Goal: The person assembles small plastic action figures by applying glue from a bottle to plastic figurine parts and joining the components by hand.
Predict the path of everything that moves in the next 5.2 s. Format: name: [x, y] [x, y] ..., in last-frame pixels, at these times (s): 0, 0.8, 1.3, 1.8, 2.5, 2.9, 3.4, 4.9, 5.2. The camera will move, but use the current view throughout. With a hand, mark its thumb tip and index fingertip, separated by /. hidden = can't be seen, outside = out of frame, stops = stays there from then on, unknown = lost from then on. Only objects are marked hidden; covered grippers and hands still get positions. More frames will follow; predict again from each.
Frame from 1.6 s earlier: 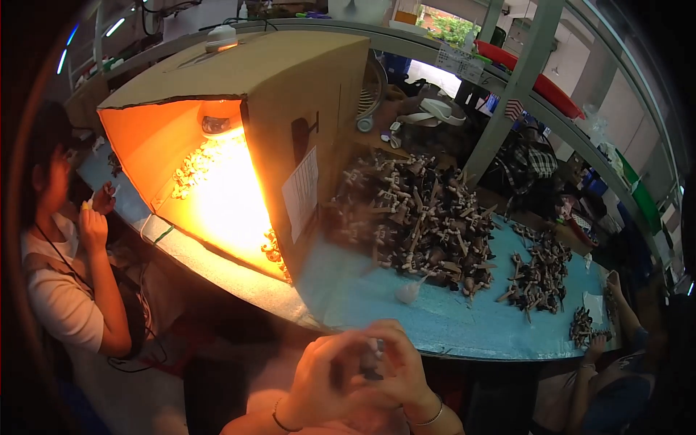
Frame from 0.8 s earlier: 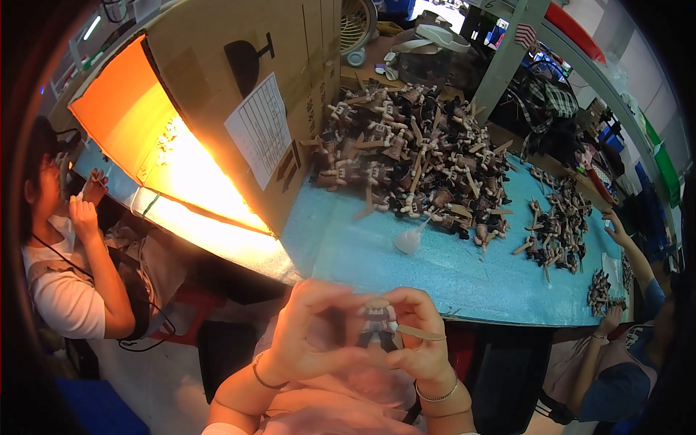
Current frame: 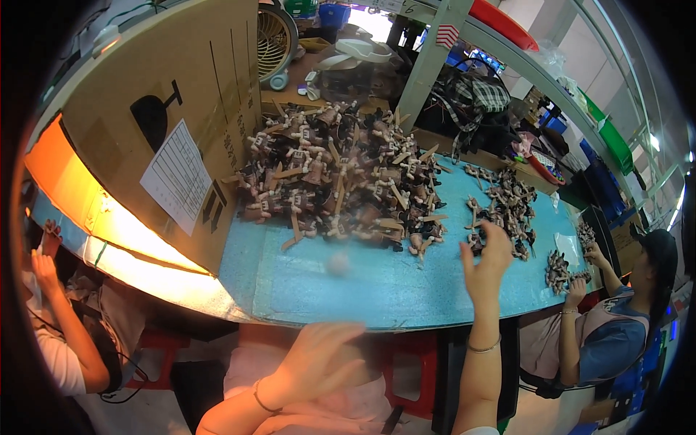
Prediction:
translucent glue bottle: [339, 263] [339, 263] [325, 291] [324, 356] [320, 371] [316, 371] [323, 379] [318, 370] [302, 371]
plastic action figure with sword: hidden [326, 319] [229, 315] [229, 323] [239, 325] [241, 325] [243, 329] [236, 334] [237, 336]
left hand: [356, 365]/[359, 330] [307, 334]/[303, 311] [235, 319]/[214, 314] [226, 323]/[205, 328] [229, 326]/[211, 329] [231, 327]/[213, 330] [235, 329]/[213, 330] [244, 349]/[215, 332] [249, 351]/[215, 334]
right hand: [463, 245]/[484, 223] [347, 315]/[343, 293] [321, 303]/[328, 283] [324, 394]/[351, 330] [314, 411]/[341, 351] [313, 411]/[343, 350] [330, 418]/[356, 358] [344, 412]/[366, 345] [332, 411]/[358, 345]

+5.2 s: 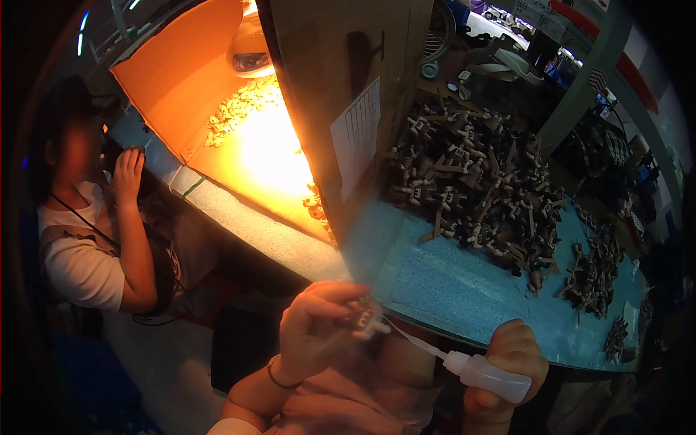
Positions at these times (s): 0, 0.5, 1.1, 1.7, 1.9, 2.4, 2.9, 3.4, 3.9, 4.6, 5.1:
translucent glue bottle: [492, 378] [512, 341] [478, 271] hidden hidden hidden [470, 260] stops
plastic action figure with sword: [364, 320] [362, 314] [303, 297] [211, 305] [220, 301] [268, 306] [352, 334] [374, 339] [362, 321] [348, 305] [357, 297]
small beige figurine part: hidden hidden hidden hidden hidden [290, 268] [380, 320] [385, 332] [369, 310] [350, 292] [351, 280]
left hand: [370, 338]/[341, 313] [366, 331]/[337, 305] [301, 301]/[281, 298] [219, 312]/[198, 304] [224, 304]/[206, 294] [270, 321]/[265, 300] [346, 354]/[352, 335] [361, 357]/[370, 339] [367, 336]/[353, 315] [351, 317]/[337, 307] [346, 338]/[329, 295]
right hand: [467, 417]/[499, 358] [480, 367]/[509, 337] [479, 279]/[500, 266] [290, 164]/[297, 165] [300, 170]/[308, 170] [292, 278]/[296, 263] [388, 329]/[388, 318] [394, 348]/[396, 333] [383, 343]/[385, 329] [366, 325]/[363, 304] [350, 315]/[360, 274]

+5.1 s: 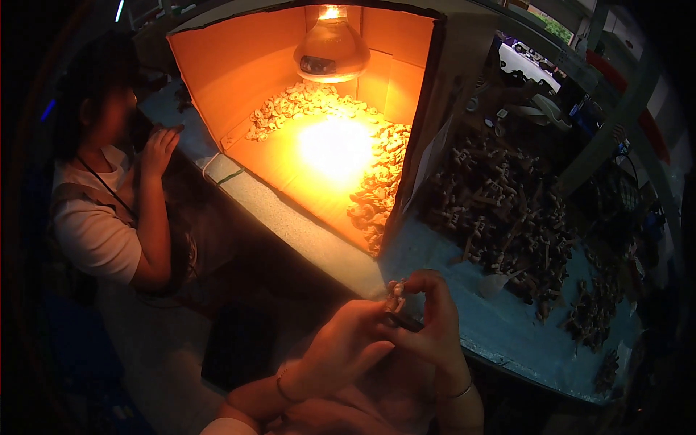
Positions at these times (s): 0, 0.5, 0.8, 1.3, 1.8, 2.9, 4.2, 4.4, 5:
plastic action figure with sword: [398, 306] [398, 311] [394, 315] [425, 329] [431, 322] [509, 356] hidden hidden hidden
left hand: [384, 343]/[374, 301] [398, 341]/[387, 280] [394, 346]/[387, 285] [424, 352]/[419, 301] [431, 350]/[426, 303] [446, 371]/[463, 327] [442, 337]/[453, 323] stops
right hand: [385, 323]/[404, 285] [393, 343]/[396, 286] [389, 345]/[399, 283] [422, 355]/[430, 301] [434, 352]/[438, 302] [499, 378]/[516, 340] [556, 297]/[560, 293] [576, 295]/[577, 295] [603, 280]/[596, 282]

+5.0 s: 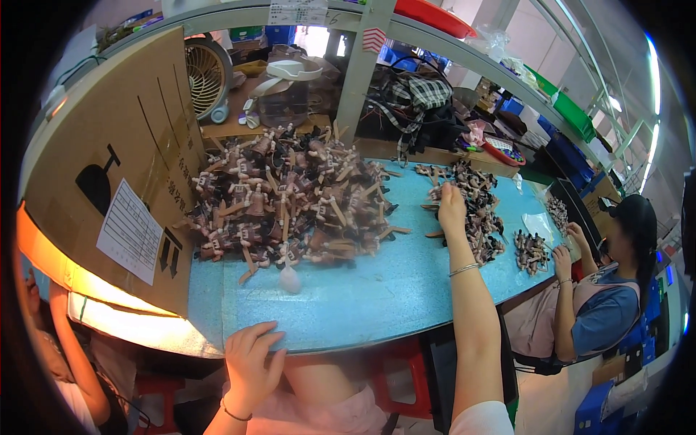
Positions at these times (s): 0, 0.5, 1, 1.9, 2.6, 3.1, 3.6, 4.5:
translucent glue bottle: [289, 279] [289, 279] [292, 278] [333, 400] [312, 401] [318, 404] [319, 405] [307, 400]
plastic action figure with sword: hidden [303, 338] [227, 350] [226, 367] [225, 367] [225, 367] [226, 368] [215, 373]
left hand: [280, 353]/[279, 337] [315, 377]/[294, 336] [234, 356]/[228, 337] [219, 365]/[200, 376] [224, 364]/[203, 372] [221, 366]/[202, 374] [221, 367]/[200, 373] [221, 383]/[195, 372]
right hand: [441, 185]/[437, 190] [311, 345]/[306, 327] [295, 292]/[298, 268] outside/[350, 373] outside/[331, 379] outside/[341, 379] outside/[341, 377] [311, 434]/[331, 372]

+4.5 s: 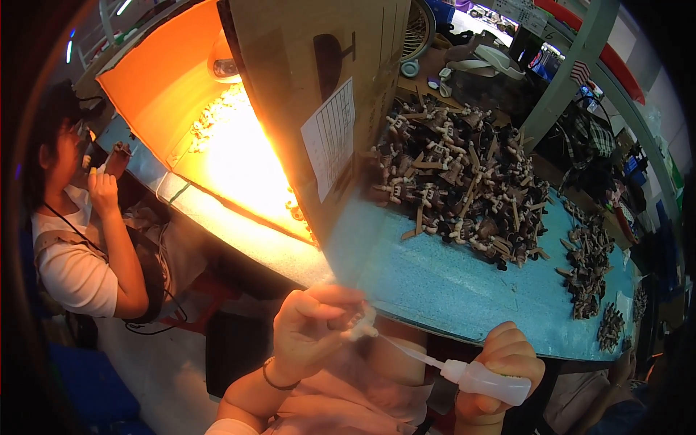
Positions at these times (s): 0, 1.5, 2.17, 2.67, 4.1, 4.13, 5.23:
translucent glue bottle: [489, 383] [484, 295] [460, 257] stops
plastic action figure with sword: [358, 323] [331, 315] [284, 316] [230, 318] [342, 335] [343, 335] [343, 313]
small beige figurine part: hidden hidden hidden hidden [355, 325] [354, 325] [348, 298]
left hand: [358, 335]/[333, 314] [336, 325]/[317, 308] [290, 331]/[275, 314] [231, 325]/[223, 316] [339, 360]/[337, 332] [339, 360]/[336, 332] [349, 322]/[327, 312]
right hand: [474, 417]/[498, 361] [483, 302]/[491, 287] [423, 302]/[436, 288] [296, 195]/[299, 195] [362, 350]/[369, 332] [363, 349]/[370, 331] [362, 328]/[361, 308]

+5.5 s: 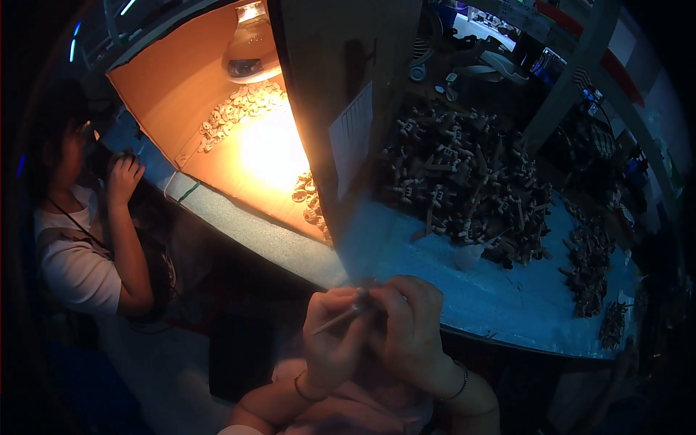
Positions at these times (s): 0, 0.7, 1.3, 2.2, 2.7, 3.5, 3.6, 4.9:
plastic action figure with sword: [362, 304] [404, 327] [412, 329] [404, 330] [404, 330] [571, 282] [574, 281] hidden
small beige figurine part: [364, 291] [402, 304] [415, 311] hidden hidden hidden hidden hidden
left hand: [369, 318]/[352, 304] [405, 360]/[387, 301] [403, 361]/[387, 296] [386, 357]/[368, 300] [395, 348]/[395, 310] [412, 329]/[422, 293] [415, 327]/[427, 293] [435, 346]/[451, 317]
right hand: [369, 317]/[378, 288] [395, 362]/[407, 297] [390, 354]/[406, 298] [400, 366]/[415, 304] [396, 366]/[403, 344] [562, 291]/[573, 285] [570, 291]/[581, 285] [535, 287]/[557, 268]

